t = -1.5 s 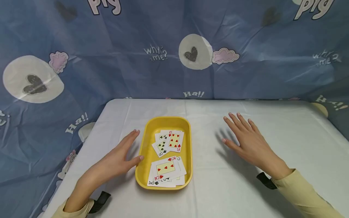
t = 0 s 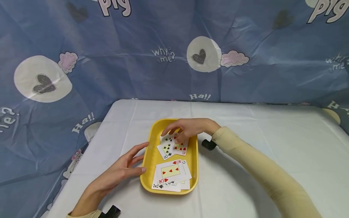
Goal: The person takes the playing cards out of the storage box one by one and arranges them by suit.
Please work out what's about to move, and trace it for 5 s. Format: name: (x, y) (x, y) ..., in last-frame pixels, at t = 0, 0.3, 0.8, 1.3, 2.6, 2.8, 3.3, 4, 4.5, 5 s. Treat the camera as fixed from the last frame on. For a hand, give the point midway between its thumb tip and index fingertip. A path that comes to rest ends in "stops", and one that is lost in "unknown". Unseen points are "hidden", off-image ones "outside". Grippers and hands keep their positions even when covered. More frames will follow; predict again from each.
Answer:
six of hearts playing card: (180, 145) (180, 146) (175, 149) (174, 148) (168, 144) (169, 140) (165, 129) (186, 118) (215, 130) (215, 138)
right hand: (165, 140) (166, 144) (162, 146) (159, 144) (159, 144) (159, 136) (159, 122) (185, 109) (212, 122) (212, 132)

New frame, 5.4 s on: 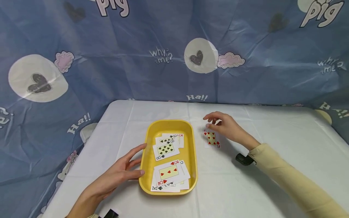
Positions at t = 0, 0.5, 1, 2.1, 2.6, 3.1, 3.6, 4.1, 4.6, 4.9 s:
eight of spades playing card: (166, 150) (166, 150) (166, 150) (165, 150) (163, 140) (162, 124) (172, 115) (200, 115) (222, 124) (230, 134)
right hand: (201, 124) (166, 141) (158, 145) (157, 147) (155, 134) (160, 117) (174, 109) (202, 110) (221, 118) (227, 127)

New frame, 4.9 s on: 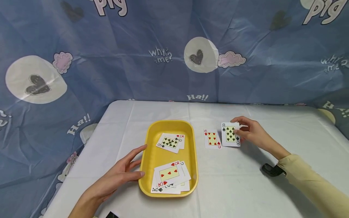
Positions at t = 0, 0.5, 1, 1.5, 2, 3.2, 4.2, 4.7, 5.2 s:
nine of clubs playing card: (170, 143) (170, 143) (170, 143) (170, 143) (170, 143) (166, 148) (164, 152) (161, 141) (161, 127)
right hand: (228, 128) (230, 134) (230, 132) (216, 127) (186, 132) (160, 141) (159, 148) (156, 134) (159, 120)

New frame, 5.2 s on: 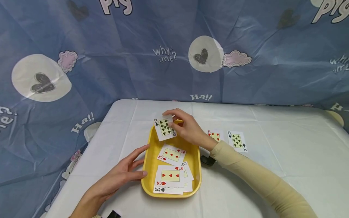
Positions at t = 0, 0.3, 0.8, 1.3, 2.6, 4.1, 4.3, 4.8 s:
nine of clubs playing card: (165, 127) (170, 118) (189, 114) (211, 118) (260, 139) (260, 143) stops
right hand: (162, 120) (171, 112) (191, 108) (212, 111) (257, 133) (195, 137) (181, 144) (165, 147)

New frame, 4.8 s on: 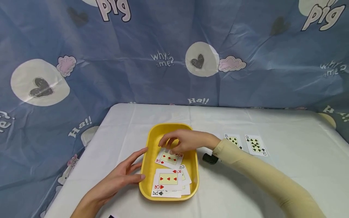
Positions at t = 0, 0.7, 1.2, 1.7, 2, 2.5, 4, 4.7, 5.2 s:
three of diamonds playing card: (169, 159) (167, 159) (162, 149) (164, 127) (168, 120) (179, 118) (266, 128) (279, 144) (279, 147)
right hand: (162, 150) (161, 157) (156, 141) (162, 119) (169, 112) (182, 112) (265, 121) (275, 138) (277, 134)

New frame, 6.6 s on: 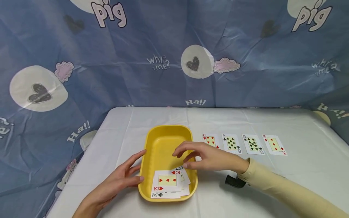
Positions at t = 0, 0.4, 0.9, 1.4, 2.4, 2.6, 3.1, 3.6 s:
three of hearts playing card: (167, 180) (167, 180) (166, 185) (160, 179) (167, 133) (174, 132) (198, 131) (214, 155)
right hand: (175, 161) (160, 171) (158, 181) (155, 176) (169, 127) (175, 127) (199, 126) (213, 150)

